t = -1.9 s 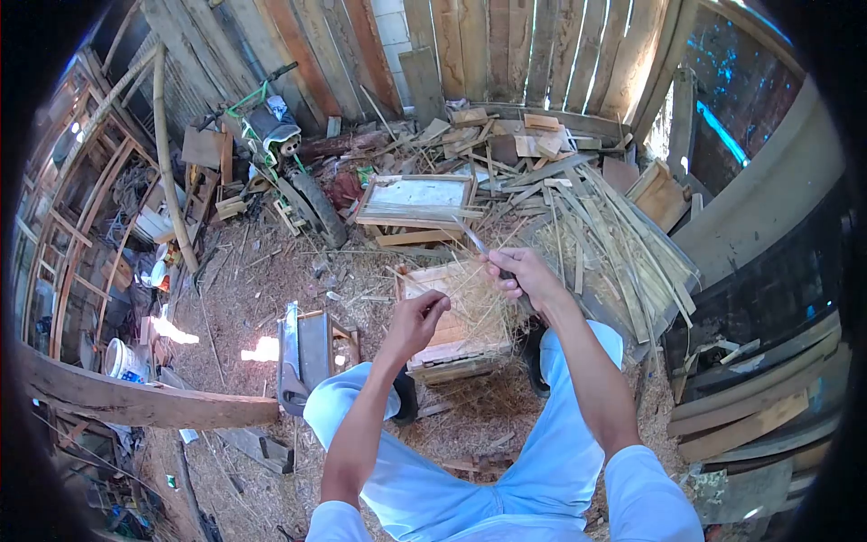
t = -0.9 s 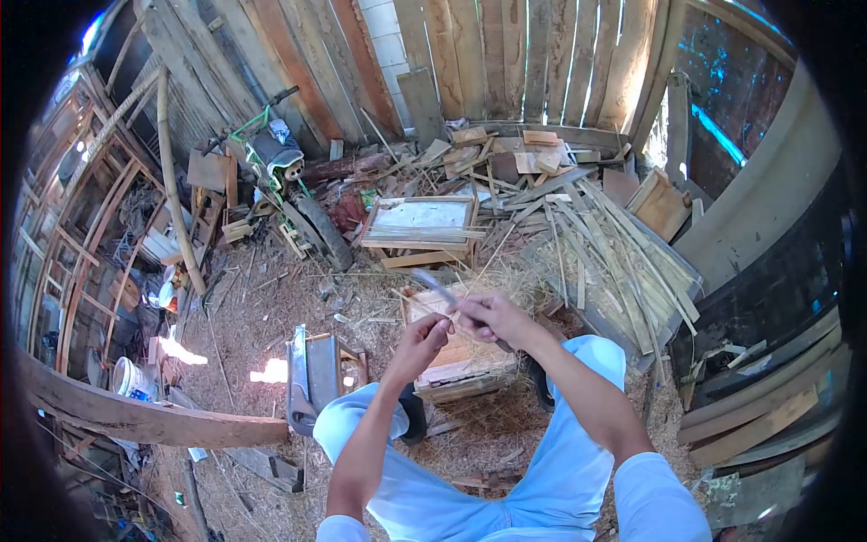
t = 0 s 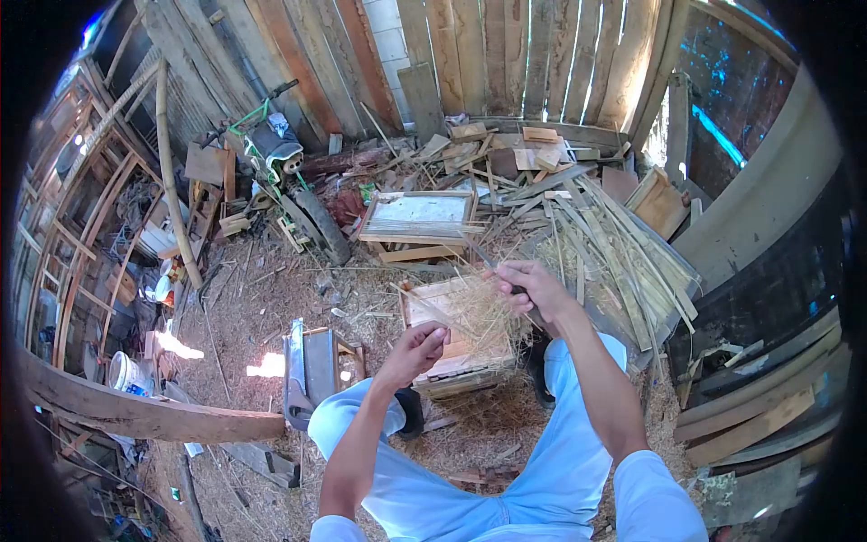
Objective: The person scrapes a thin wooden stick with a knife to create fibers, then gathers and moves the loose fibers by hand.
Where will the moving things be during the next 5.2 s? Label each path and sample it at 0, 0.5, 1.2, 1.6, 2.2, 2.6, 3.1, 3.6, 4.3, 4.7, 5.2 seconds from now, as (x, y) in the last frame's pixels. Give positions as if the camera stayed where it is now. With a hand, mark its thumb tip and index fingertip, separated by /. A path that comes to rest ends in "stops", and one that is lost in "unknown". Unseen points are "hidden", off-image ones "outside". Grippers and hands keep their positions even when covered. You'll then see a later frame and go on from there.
knife with dark handle: (503, 280) (476, 289) (466, 305) (481, 286) (472, 290) (476, 302) (550, 263) (454, 313) (500, 294) (504, 276) (458, 314)
thin wooden stick: (485, 293) (474, 271) (485, 276) (484, 292) (477, 269) (487, 275) (461, 275) (482, 278) (468, 272) (479, 290) (486, 283)
left hand: (444, 327)/(446, 340) (440, 313)/(445, 318) (448, 322)/(454, 331) (451, 322)/(455, 333) (442, 319)/(446, 326) (449, 321)/(453, 330) (426, 324)/(433, 333) (449, 316)/(454, 327) (433, 321)/(440, 331) (442, 330)/(447, 343) (450, 323)/(452, 338)
right hand: (502, 266)/(489, 274) (481, 293)/(472, 287) (473, 305)/(463, 311) (487, 286)/(475, 296) (481, 295)/(478, 306) (479, 296)/(475, 305) (547, 254)/(538, 249) (465, 312)/(461, 322) (498, 285)/(489, 288) (505, 266)/(494, 273) (469, 315)/(467, 325)

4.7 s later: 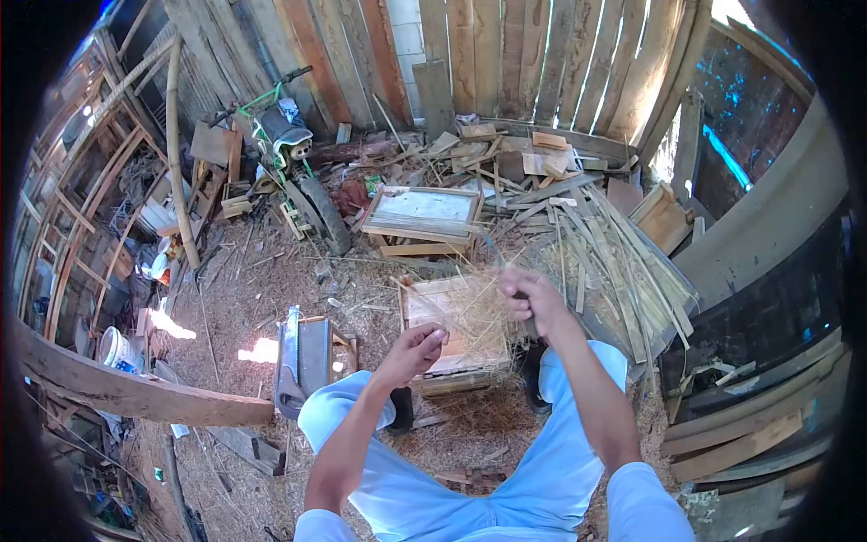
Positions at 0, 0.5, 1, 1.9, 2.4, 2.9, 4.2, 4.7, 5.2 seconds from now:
knife with dark handle: (509, 278) (461, 313) (551, 269) (457, 295) (479, 299) (542, 260) (460, 302) (475, 300) (511, 274)
thin wooden stick: (484, 290) (491, 284) (487, 293) (409, 271) (418, 300) (445, 280) (489, 268) (503, 275) (497, 288)
left hand: (443, 328)/(447, 341) (452, 321)/(453, 336) (440, 336)/(440, 350) (430, 288)/(429, 284) (354, 265)/(361, 265) (372, 281)/(371, 281) (451, 313)/(457, 315) (456, 321)/(458, 323) (453, 327)/(456, 329)
right hand: (511, 268)/(500, 274) (472, 315)/(468, 324) (544, 255)/(534, 250) (457, 315)/(459, 311) (482, 321)/(485, 319) (521, 269)/(519, 274) (471, 303)/(458, 301) (483, 302)/(467, 302) (518, 272)/(504, 273)

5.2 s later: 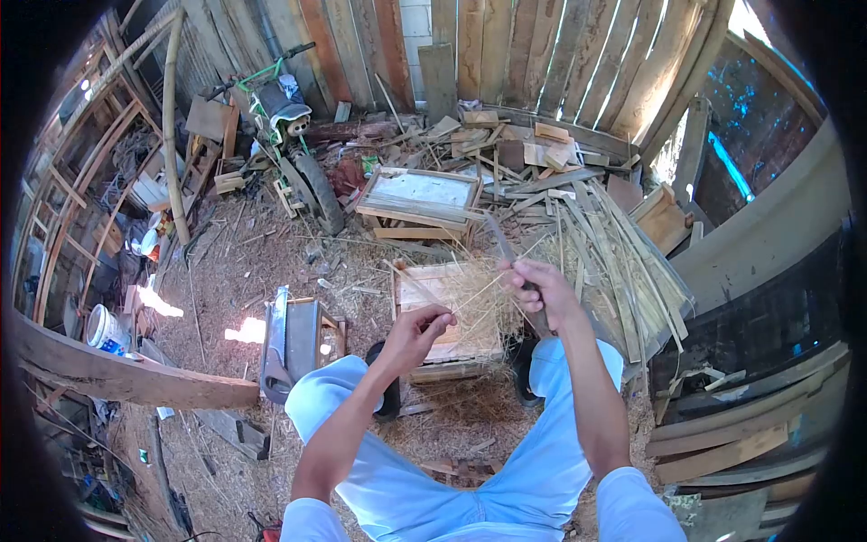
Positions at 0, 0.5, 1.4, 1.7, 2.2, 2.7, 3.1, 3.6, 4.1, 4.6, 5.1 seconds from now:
knife with dark handle: (513, 264) (526, 268) (506, 271) (565, 248) (504, 269) (466, 297) (479, 296) (487, 287) (513, 265) (537, 262) (542, 258)
thin wooden stick: (497, 278) (474, 259) (498, 274) (465, 261) (449, 249) (489, 254) (489, 260) (498, 268) (506, 278) (498, 297) (498, 295)
left hand: (450, 317)/(453, 318) (431, 304)/(431, 305) (449, 313)/(448, 309) (419, 309)/(419, 306) (428, 294)/(429, 292) (448, 303)/(449, 299) (447, 311)/(449, 307) (451, 316)/(451, 313) (453, 324)/(453, 321) stops
right hand: (520, 263)/(505, 263) (529, 266)/(517, 258) (514, 267)/(497, 266) (563, 243)/(555, 234) (502, 265)/(497, 260) (472, 296)/(457, 289) (483, 292)/(465, 288) (491, 286)/(472, 285) (521, 258)/(505, 267) (541, 258)/(529, 264) (548, 251)/(537, 256)

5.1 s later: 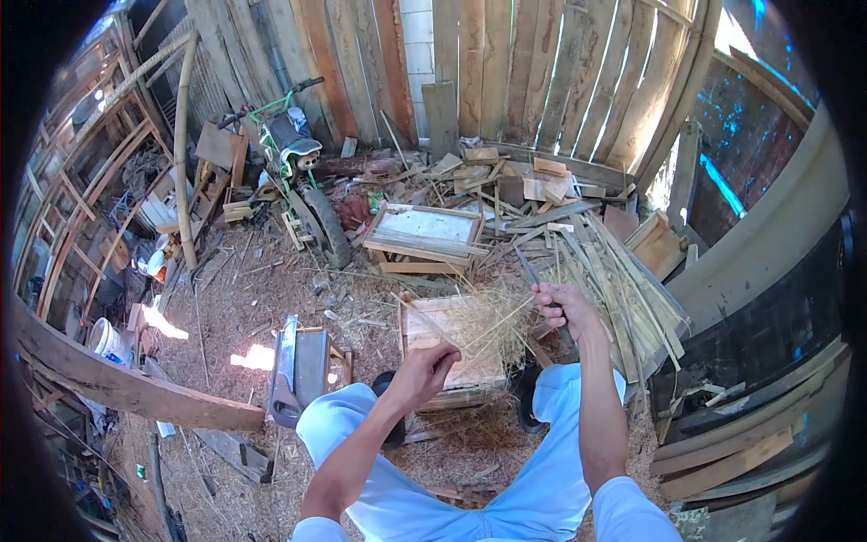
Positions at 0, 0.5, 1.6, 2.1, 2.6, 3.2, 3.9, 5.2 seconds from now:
knife with dark handle: (540, 287) (474, 326) (495, 312) (495, 316) (505, 310) (570, 275) (480, 325) (582, 288)
thin wooden stick: (500, 322) (503, 304) (496, 307) (503, 305) (501, 308) (483, 305) (501, 300) (475, 303)
left hand: (456, 355)/(458, 352) (456, 346)/(457, 346) (449, 345)/(449, 350) (454, 346)/(454, 346) (449, 349)/(451, 345) (434, 346)/(433, 344) (457, 340)/(459, 343) (430, 349)/(432, 354)
right hand: (546, 280)/(536, 286) (477, 324)/(462, 326) (501, 312)/(486, 310) (501, 314)/(485, 311) (510, 309)/(493, 306) (573, 267)/(562, 262) (487, 323)/(475, 325) (587, 267)/(574, 263)

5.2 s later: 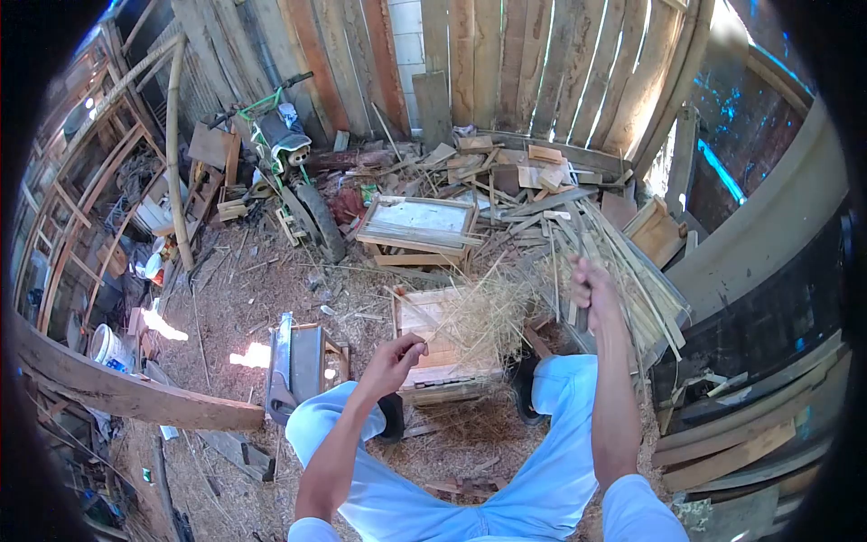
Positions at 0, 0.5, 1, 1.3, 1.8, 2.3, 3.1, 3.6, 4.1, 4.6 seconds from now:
knife with dark handle: (577, 278) (474, 313) (561, 282) (477, 313) (483, 307) (562, 279) (523, 298) (495, 297) (498, 297) (526, 307)
thin wooden stick: (466, 295) (498, 297) (479, 297) (484, 292) (493, 301) (474, 293) (489, 298) (498, 295) (493, 304) (474, 295)
left hand: (421, 344)/(423, 349) (449, 337)/(450, 347) (430, 347)/(431, 352) (440, 336)/(441, 338) (447, 342)/(447, 347) (429, 341)/(434, 348) (440, 342)/(445, 353) (444, 338)/(448, 350) (443, 342)/(447, 352) (435, 337)/(439, 348)
right hand: (582, 256)/(568, 252) (479, 311)/(466, 320) (555, 267)/(542, 269) (481, 319)/(468, 311) (487, 307)/(473, 315) (565, 265)/(551, 263) (522, 287)/(505, 284) (498, 300)/(481, 304) (502, 300)/(488, 304) (526, 296)/(513, 286)

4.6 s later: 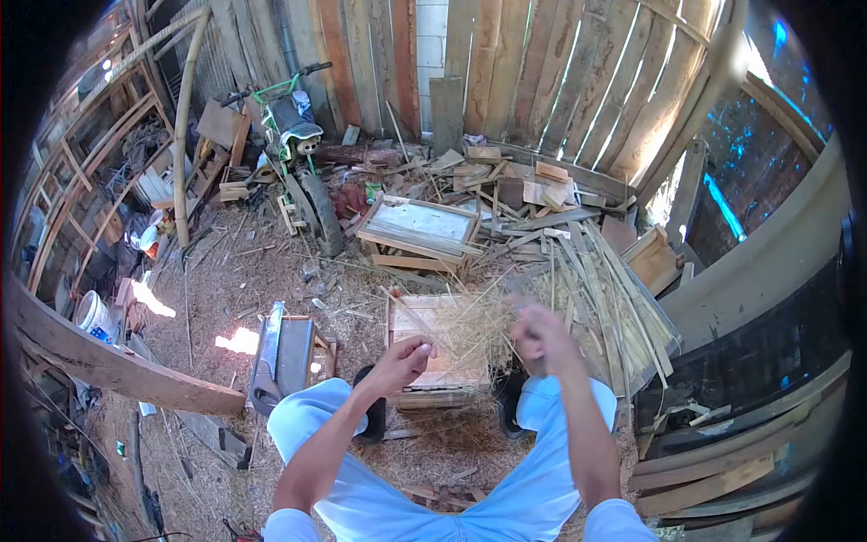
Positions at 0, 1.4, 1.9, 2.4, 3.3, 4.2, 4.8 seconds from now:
knife with dark handle: (524, 322) (579, 291) (479, 315) (458, 320) (492, 309) (497, 302) (533, 283)
thin wooden stick: (474, 305) (471, 308) (411, 281) (414, 317) (403, 300) (416, 299) (470, 315)
left hand: (431, 344)/(433, 354) (427, 353)/(427, 366) (423, 305)/(430, 305) (396, 286)/(396, 283) (326, 271)/(330, 267) (345, 276)/(349, 277) (424, 343)/(423, 342)
right hand: (526, 311)/(513, 301) (577, 280)/(565, 271) (468, 327)/(474, 322) (454, 335)/(455, 336) (483, 318)/(485, 322) (491, 308)/(490, 308) (519, 287)/(516, 290)

